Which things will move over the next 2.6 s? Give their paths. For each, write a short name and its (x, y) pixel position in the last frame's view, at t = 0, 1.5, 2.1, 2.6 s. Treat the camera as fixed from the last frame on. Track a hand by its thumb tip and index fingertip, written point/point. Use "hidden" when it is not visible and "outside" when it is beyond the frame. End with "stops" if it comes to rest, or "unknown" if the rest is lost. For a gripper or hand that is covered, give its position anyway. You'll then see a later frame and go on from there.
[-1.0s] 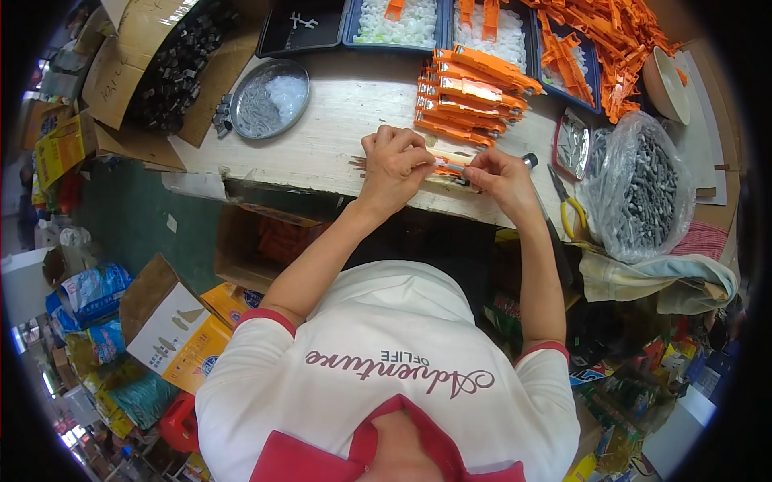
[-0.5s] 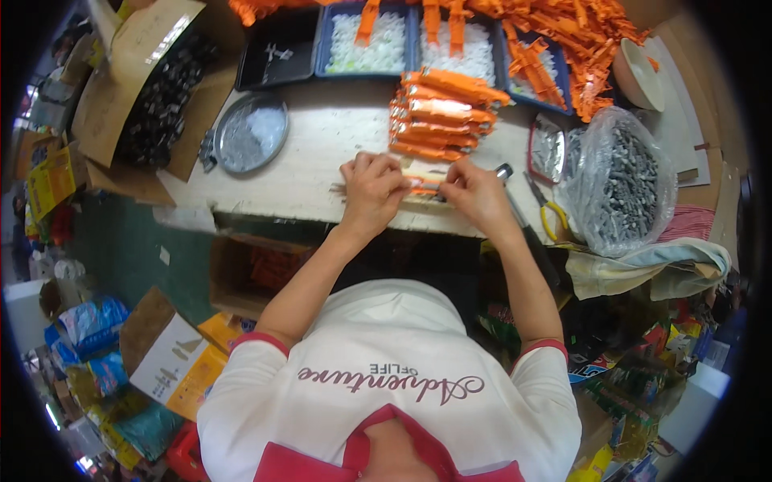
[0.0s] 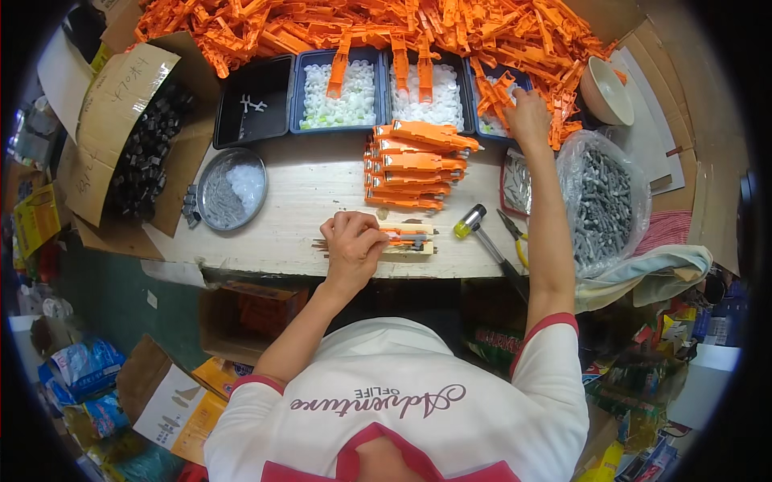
orange plastic stapler cover: (498, 99) (368, 234) (390, 237) (395, 238)
small mallet with yellow tip and black handle: (492, 249) (492, 249) (492, 249) (469, 246)
left hand: (386, 243)/(384, 241) (351, 244)/(349, 216) (347, 244)/(376, 231) (350, 241)/(391, 235)
right hand: (511, 106)/(517, 99) (371, 242)/(370, 224) (428, 227)/(434, 202) (466, 244)/(468, 231)

